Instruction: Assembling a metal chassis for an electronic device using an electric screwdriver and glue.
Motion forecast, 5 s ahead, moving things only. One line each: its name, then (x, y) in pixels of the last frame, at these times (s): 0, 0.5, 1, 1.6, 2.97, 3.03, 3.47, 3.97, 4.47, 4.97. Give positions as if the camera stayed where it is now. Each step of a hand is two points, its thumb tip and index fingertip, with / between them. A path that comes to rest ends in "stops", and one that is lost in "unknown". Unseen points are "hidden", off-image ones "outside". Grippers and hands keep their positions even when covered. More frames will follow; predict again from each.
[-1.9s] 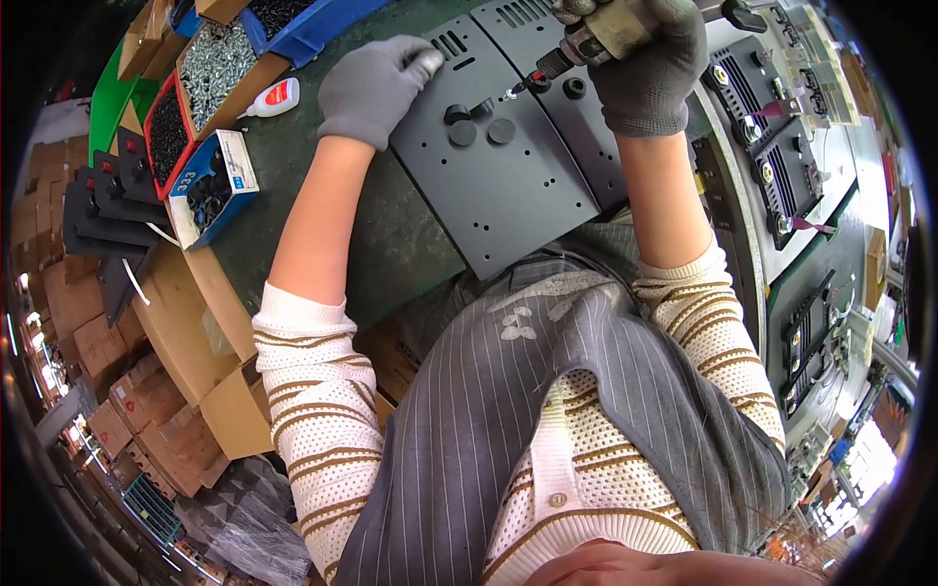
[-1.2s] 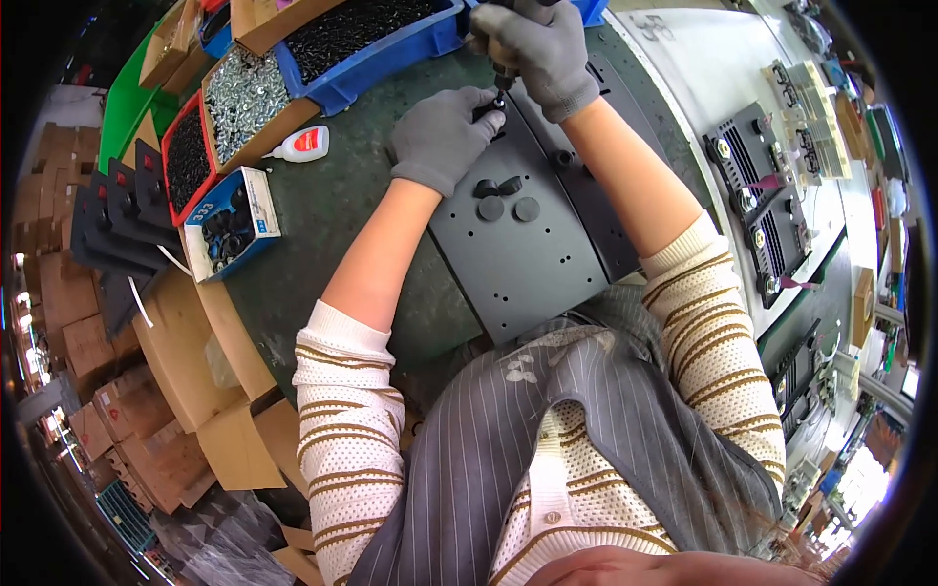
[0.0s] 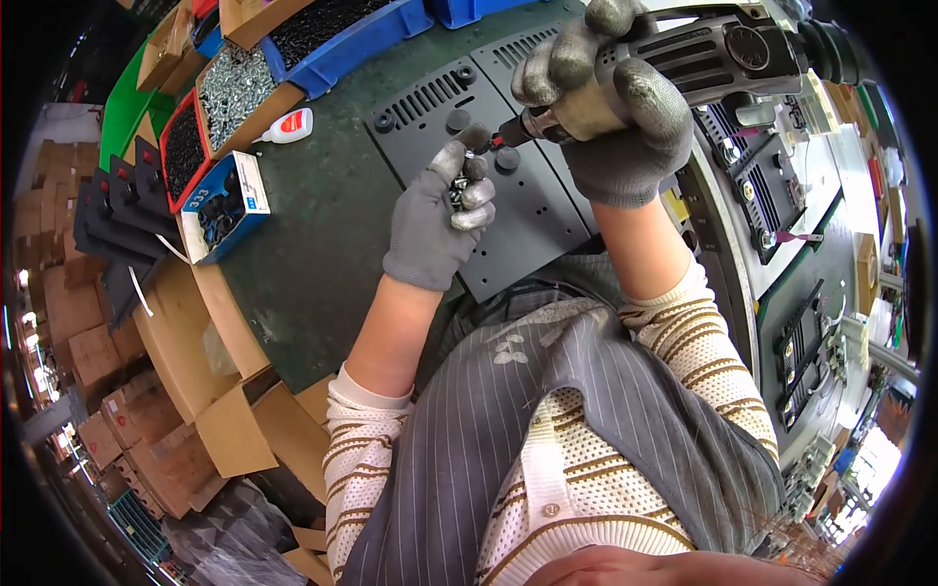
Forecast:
pneumatic screwdriver: (645, 81) (680, 95) (676, 60) outside (705, 122) (703, 125) (721, 150) (723, 101) (649, 6) outside
black rubber foot: hidden hidden (525, 112) (500, 60) stops
black rubber foot: (555, 123) (555, 123) (555, 123) (555, 123) (555, 123) (555, 123) (555, 123) (555, 123) (561, 32) (559, 41)
handful of silver screws: (460, 188) hidden hidden hidden (495, 205) (497, 206) (521, 199) hidden hidden hidden
left hand: (450, 144)/(483, 132) (498, 128)/(521, 136) (538, 130)/(521, 117) (505, 68)/(488, 57) (493, 162)/(514, 153) (495, 164)/(517, 156) (514, 164)/(544, 160) (570, 116)/(557, 109) (566, 38)/(554, 22) (568, 50)/(550, 35)
right hand: (635, 73)/(613, 12) (739, 79)/(697, 27) (694, 47)/(669, 17) outside (741, 123)/(705, 41) (739, 124)/(704, 44) (736, 165)/(708, 77) (768, 90)/(738, 54) outside outside

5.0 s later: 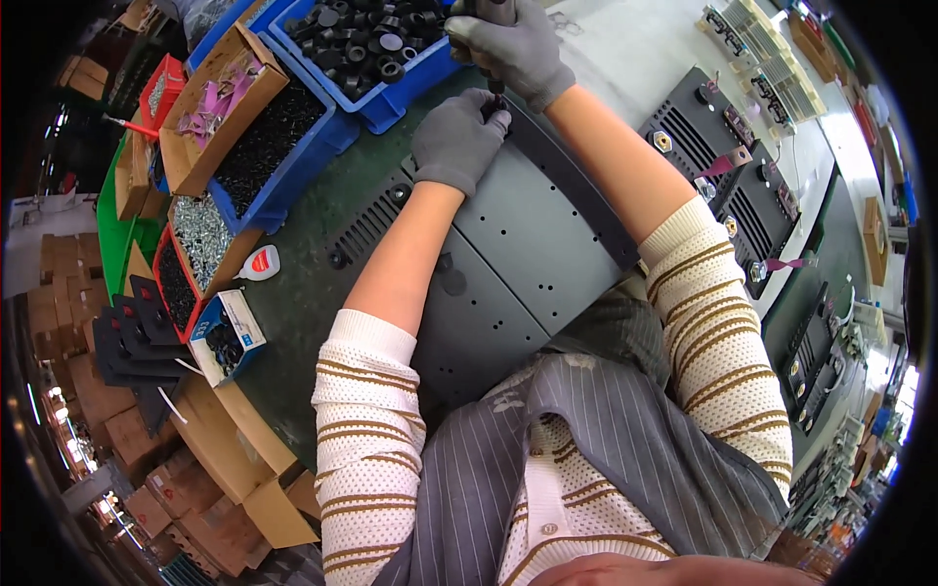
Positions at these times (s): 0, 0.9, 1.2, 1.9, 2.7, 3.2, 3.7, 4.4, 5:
pneumatic screwdriver: (498, 18) (583, 175) (595, 330) (671, 263) (744, 251) (693, 191) (697, 197) (642, 350) (698, 277)
black rubber foot: (444, 262) (444, 262) (444, 262) (444, 265) (602, 255) (634, 255) (637, 273) hidden hidden
handful of silver screws: hidden (414, 303) (457, 339) hidden hidden hidden (464, 276) hidden hidden
left hand: (508, 115)/(487, 99) (396, 265)/(416, 238) (438, 306)/(470, 308) (454, 261)/(446, 245) (591, 250)/(579, 215) (611, 243)/(600, 209) (464, 237)/(486, 222) (494, 285)/(523, 274) (188, 259)/(197, 246)
right hand: (458, 21)/(465, 6) (638, 143)/(552, 40) (700, 352)/(677, 246) (722, 259)/(670, 183) (799, 259)/(804, 209) (660, 206)/(674, 153) (674, 210)/(671, 147) (675, 371)/(653, 241) (750, 275)/(699, 191)

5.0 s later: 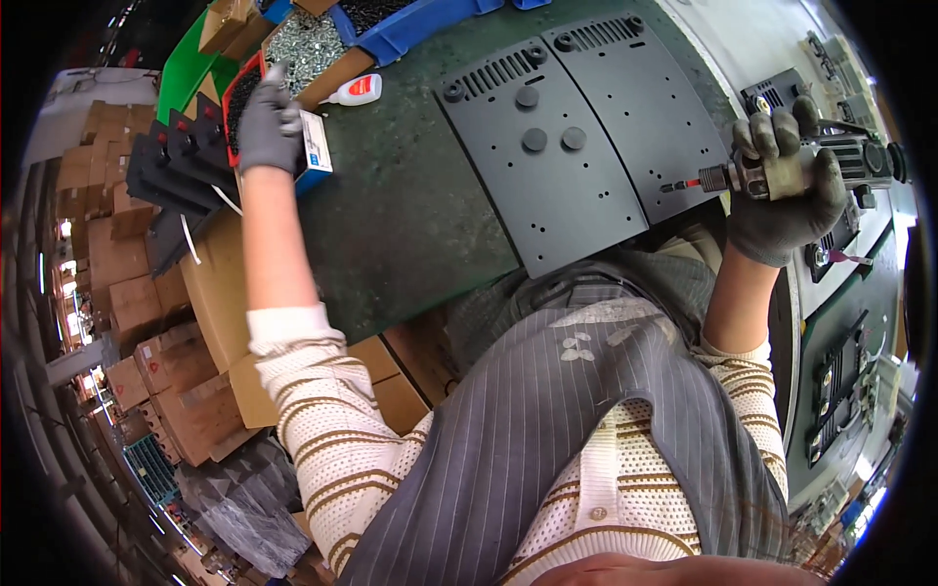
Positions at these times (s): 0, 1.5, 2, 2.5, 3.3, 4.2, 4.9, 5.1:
pneumatic screwdriver: (799, 170) (749, 196) (787, 183) (782, 192) (723, 120) (754, 171) (752, 200) (756, 176)
black rubber foot: (573, 139) (573, 139) (573, 141) (643, 202) (656, 199) stops
handful of silver screws: hidden (575, 235) hidden hidden hidden (574, 195) (588, 224) (592, 232)
left hand: (277, 71)/(288, 68) (577, 197)/(613, 194) (586, 139)/(573, 117) (647, 213)/(642, 180) (630, 173)/(618, 156) (570, 158)/(569, 208) (596, 157)/(583, 214) (600, 166)/(614, 218)
right hand: (837, 178)/(802, 97) (769, 157)/(726, 96) (838, 186)/(817, 123) (805, 193)/(807, 137) (683, 167)/(666, 97) (813, 186)/(792, 71) (778, 237)/(762, 116) (800, 177)/(777, 82)

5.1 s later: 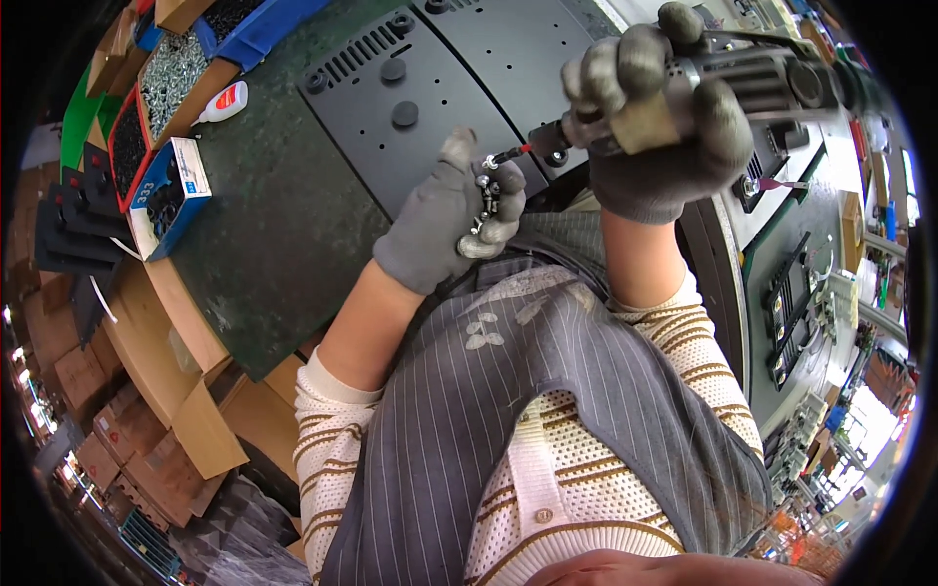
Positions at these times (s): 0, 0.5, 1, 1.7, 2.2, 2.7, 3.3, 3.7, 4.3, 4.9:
pneumatic screwdriver: (674, 108) (697, 119) (674, 131) (629, 110) (675, 110) (670, 116) (687, 114) (665, 133) (534, 192) (488, 205)
black rubber foot: (405, 114) (423, 123) (522, 181) (522, 180) (522, 180) (522, 180) (522, 180) (522, 180) hidden hidden
black rubber foot: (393, 70) (393, 70) (393, 70) (393, 70) (393, 70) (393, 70) (400, 63) (411, 146) (432, 200) (437, 245)
handful of silver screws: (485, 202) hidden hidden (425, 164) (456, 184) (459, 182) hidden hidden hidden hidden
left hand: (485, 127)/(509, 182) (442, 129)/(427, 112) (531, 196)/(521, 165) (434, 116)/(454, 108) (452, 121)/(490, 152) (451, 123)/(486, 158) (414, 71)/(396, 52) (416, 142)/(395, 134) (451, 210)/(438, 174) (460, 245)/(444, 219)
right hand: (733, 102)/(691, 1) (735, 118)/(690, 44) (680, 135)/(652, 58) (543, 154)/(542, 97) (728, 73)/outside (774, 178)/(782, 70) (719, 118)/(678, 35) (690, 135)/(641, 42) (547, 210)/(549, 59) (412, 277)/(400, 203)

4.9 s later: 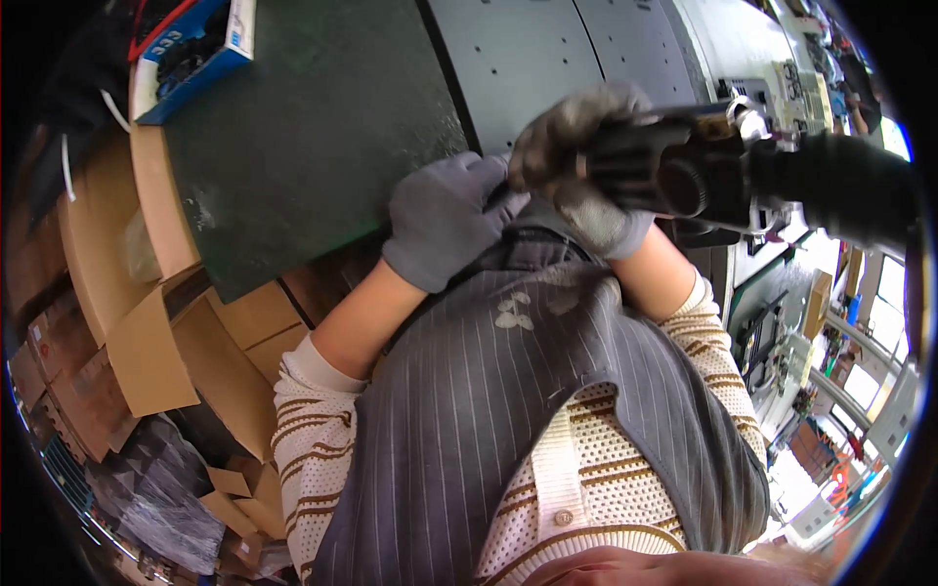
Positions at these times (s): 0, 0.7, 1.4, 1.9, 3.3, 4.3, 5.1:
pneumatic screwdriver: (660, 161) (720, 180) (543, 104) (527, 105) (533, 106) (649, 228) (656, 274)
left hand: (526, 198)/(513, 168) (582, 217)/(539, 124) outside unknown
right hand: (539, 202)/(560, 122) (607, 228)/(633, 120) (549, 148)/(525, 132) (533, 149)/(509, 113) (538, 142)/(510, 102) (652, 292)/(624, 213) (657, 327)/(642, 259)

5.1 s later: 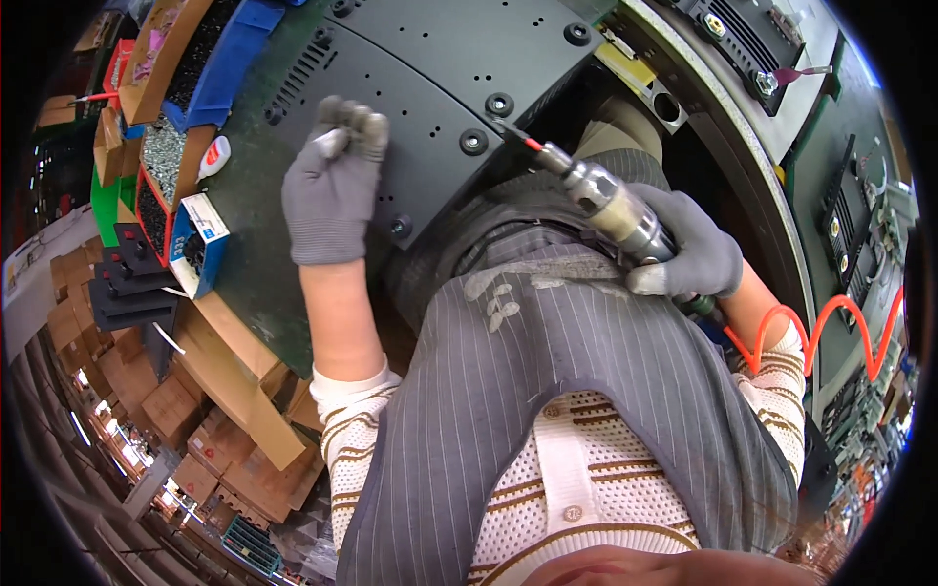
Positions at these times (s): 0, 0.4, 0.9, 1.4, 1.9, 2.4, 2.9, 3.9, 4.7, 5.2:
pneumatic screwdriver: (623, 220) (625, 221) (620, 216) (614, 210) (539, 219) (514, 211) (518, 220) (616, 187) (567, 217) (562, 210)
dark vented metal chassis panel: (393, 135) (393, 135) (393, 135) (393, 135) (393, 135) (393, 135) (393, 135) (344, 135) (352, 126) (350, 120)
black rubber foot: (473, 142) (473, 142) (473, 142) (473, 142) (473, 142) (473, 142) (473, 142) (412, 114) stops
black rubber foot: (399, 226) (399, 226) (399, 226) (399, 226) (399, 226) (399, 226) (399, 226) (364, 85) (371, 80) (369, 77)
left hand: (321, 121)/(346, 97) (338, 115)/(360, 86) (349, 117)/(362, 89) (337, 114)/(357, 90) (346, 149)/(381, 119) (345, 150)/(380, 131) (346, 173)/(386, 162) (373, 176)/(320, 174) (391, 159)/(353, 146) (389, 157)/(349, 138)
right hand: (639, 288)/(608, 206) (625, 273)/(610, 210) (617, 269)/(605, 206) (614, 256)/(602, 192) (559, 294)/(524, 216) (533, 292)/(499, 207) (546, 293)/(511, 225) (651, 272)/(578, 169) (584, 305)/(543, 211) (581, 308)/(549, 202)

